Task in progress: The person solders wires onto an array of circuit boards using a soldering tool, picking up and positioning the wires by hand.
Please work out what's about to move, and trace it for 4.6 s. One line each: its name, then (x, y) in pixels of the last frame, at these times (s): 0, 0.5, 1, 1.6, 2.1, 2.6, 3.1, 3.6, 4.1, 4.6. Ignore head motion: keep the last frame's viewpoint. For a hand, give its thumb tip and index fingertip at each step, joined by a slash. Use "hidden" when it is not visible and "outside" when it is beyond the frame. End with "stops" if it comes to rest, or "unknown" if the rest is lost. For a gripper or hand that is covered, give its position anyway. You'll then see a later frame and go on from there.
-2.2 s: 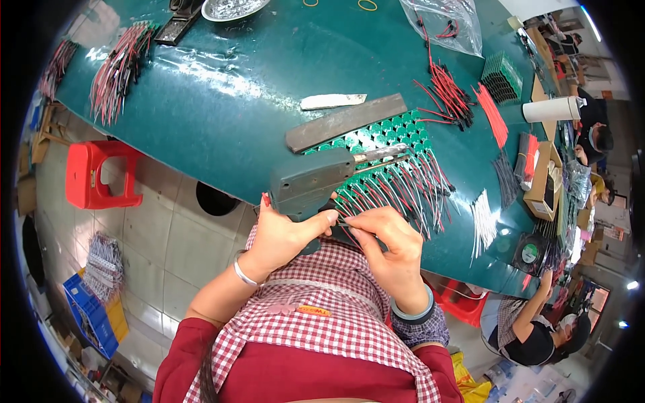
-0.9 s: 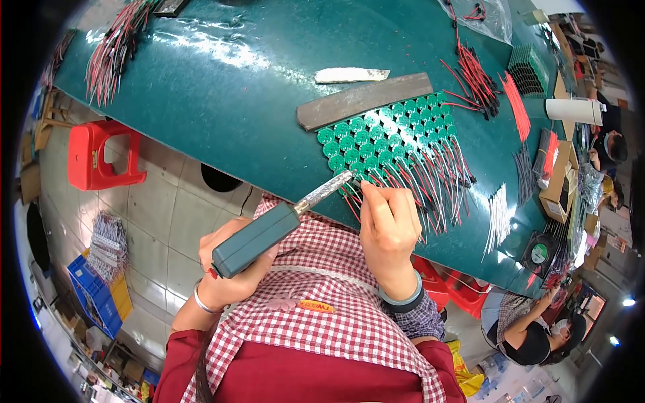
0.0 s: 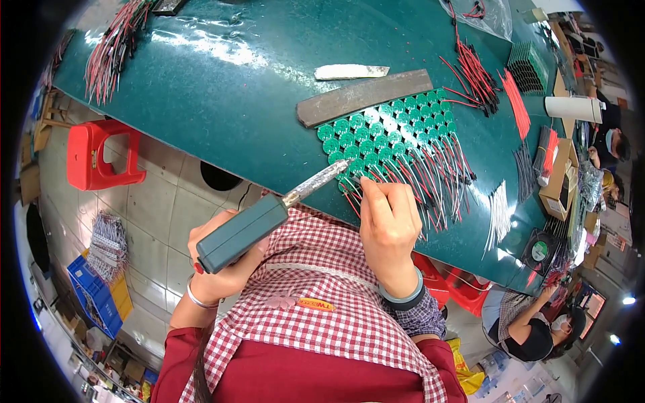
dark green soldering gun: (257, 224) (256, 224) (251, 226) (258, 233) (263, 237) (251, 233) (228, 214) (251, 178) (285, 154) (272, 145)
few white wires: (358, 179) (358, 178) (356, 180) (346, 184) (345, 186) (352, 199) (359, 211) stops
small bunch of red wires: hidden hidden hidden hidden hidden hidden hidden (512, 102) (499, 87) (542, 129)
left hand: (263, 241)/(258, 227) (263, 244)/(258, 225) (259, 245)/(253, 227) (261, 249)/(255, 234) (259, 252)/(255, 241) (259, 252)/(254, 232) (235, 234)/(227, 214) (259, 205)/(252, 180) (293, 186)/(287, 156) (286, 175)/(276, 143)
right hand: (367, 194)/(367, 178) (368, 192)/(368, 178) (367, 194)/(365, 182) (357, 196)/(356, 184) (356, 198)/(354, 184) unknown

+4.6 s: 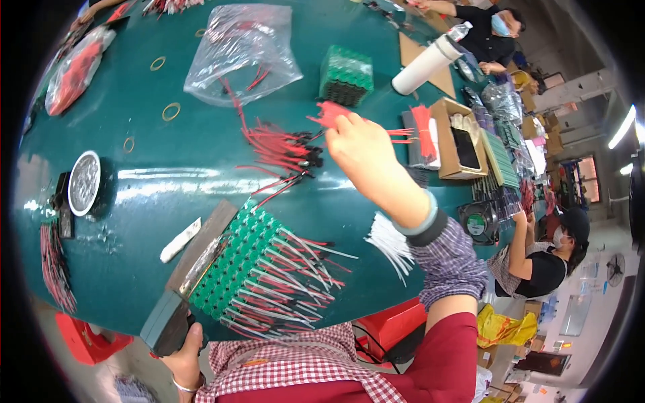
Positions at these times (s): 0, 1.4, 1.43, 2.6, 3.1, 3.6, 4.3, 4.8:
dark green soldering gun: (174, 310) (237, 290) (237, 290) (225, 300) (233, 302) (230, 305) (225, 313) (231, 314)
small bunch of red wires: (388, 135) (291, 235) (291, 235) (287, 241) (283, 244) (281, 245) (274, 253) (274, 252)
left hand: (193, 324)/(176, 307) (240, 308)/(232, 294) (241, 307)/(232, 294) (233, 315)/(222, 298) (236, 319)/(227, 306) (235, 320)/(226, 310) (230, 325)/(220, 312) (234, 329)/(224, 319)
right hand: (342, 145)/(340, 138) (302, 243)/(294, 232) (302, 243)/(294, 232) (296, 247)/(292, 234) (295, 252)/(286, 241) (296, 257)/(286, 239) (289, 260)/(279, 250) (290, 264)/(279, 248)

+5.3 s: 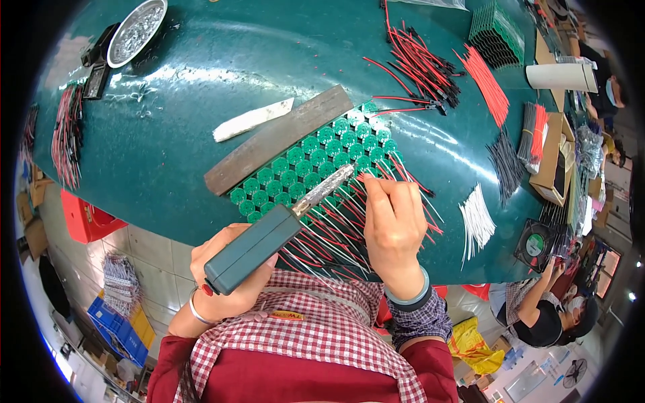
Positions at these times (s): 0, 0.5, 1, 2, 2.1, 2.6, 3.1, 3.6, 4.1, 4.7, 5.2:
dark green soldering gun: (266, 239) (265, 246) (262, 248) (256, 255) (257, 256) (255, 257) (247, 258) (245, 260) (252, 263) (240, 266) (240, 269)
small bunch of red wires: (362, 178) (352, 185) (351, 186) (340, 193) (339, 194) (339, 193) (339, 194) (329, 200) (329, 199) (327, 201) (317, 209)
left hand: (268, 255)/(263, 238) (265, 263)/(257, 247) (263, 264)/(256, 251) (256, 271)/(249, 257) (256, 272)/(250, 259) (256, 272)/(248, 262) (251, 274)/(244, 258) (249, 276)/(242, 261) (250, 278)/(242, 268) (246, 280)/(239, 267) (243, 283)/(235, 269)
right hand: (373, 197)/(373, 175) (363, 202)/(361, 183) (362, 204)/(360, 183) unknown

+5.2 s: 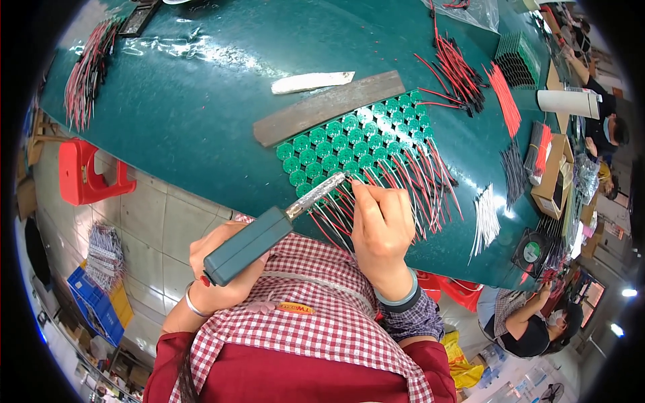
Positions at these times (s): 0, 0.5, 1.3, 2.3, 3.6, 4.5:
dark green soldering gun: (261, 237) (260, 238) (251, 245) (247, 241) (213, 231) (220, 230)
small bunch of red wires: (353, 182) (351, 182) (339, 187) (347, 189) hidden hidden
few red wires: hidden hidden hidden (509, 105) (496, 78) (445, 145)
left hand: (262, 253)/(256, 236) (261, 253)/(257, 238) (251, 260)/(247, 246) (252, 259)/(248, 245) (231, 249)/(218, 225) (241, 262)/(229, 234)
right hand: (361, 200)/(360, 182) (359, 200)/(358, 181) (350, 203)/(344, 189) (352, 202)/(347, 188) (499, 83)/(500, 83) (456, 145)/(452, 139)

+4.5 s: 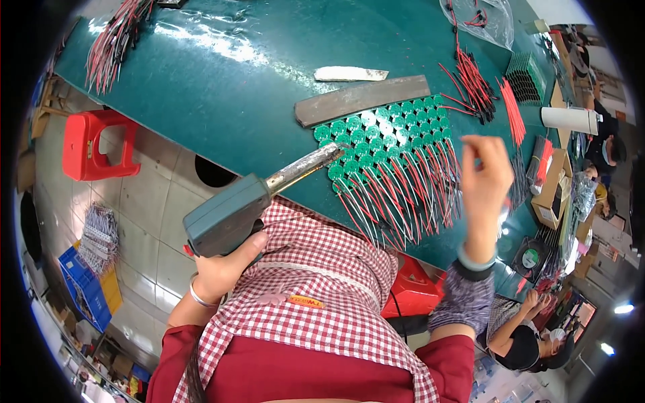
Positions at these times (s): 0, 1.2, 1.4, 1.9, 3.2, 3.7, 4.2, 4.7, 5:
dark green soldering gun: (242, 207) (270, 232) (258, 231) (257, 232) (262, 236) (251, 232) (222, 211) (235, 189) (258, 163)
few red wires: (467, 143) (351, 182) (351, 182) (350, 182) (339, 184) (338, 183) (368, 209) (368, 209) hidden
left hand: (261, 241)/(251, 212) (269, 245)/(265, 233) (262, 250)/(258, 236) (262, 250)/(258, 232) (260, 252)/(254, 238) (258, 250)/(254, 232) (234, 231)/(226, 209) (249, 209)/(239, 185) (267, 183)/(260, 156)
right hand: (471, 149)/(469, 142) (359, 191)/(359, 178) (358, 191)/(359, 179) (360, 191)/(361, 179) (349, 195)/(348, 181) (351, 195)/(349, 179) (402, 189)/(404, 177) (496, 106)/(499, 99) (439, 122)/(437, 110)

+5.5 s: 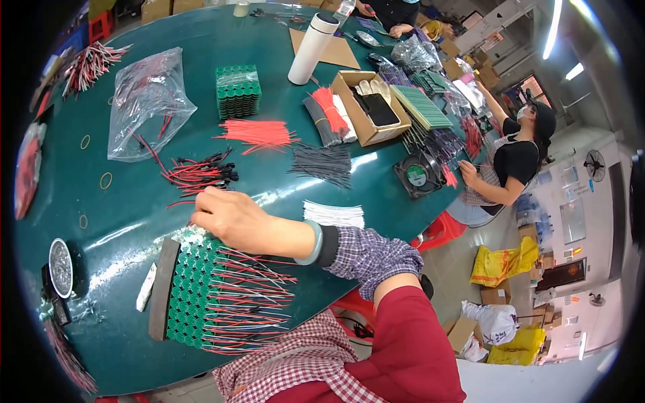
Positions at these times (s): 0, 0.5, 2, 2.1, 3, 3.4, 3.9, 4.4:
dark green soldering gun: (138, 377) (91, 387) (201, 316) (202, 316) (199, 318) (202, 317) (200, 320) (185, 325)
red and black connector wire: (184, 204) (228, 241) (224, 247) (224, 248) (243, 242) stops
right hand: (210, 225)/(202, 223) (241, 243)/(231, 242) (238, 252)/(224, 245) stops

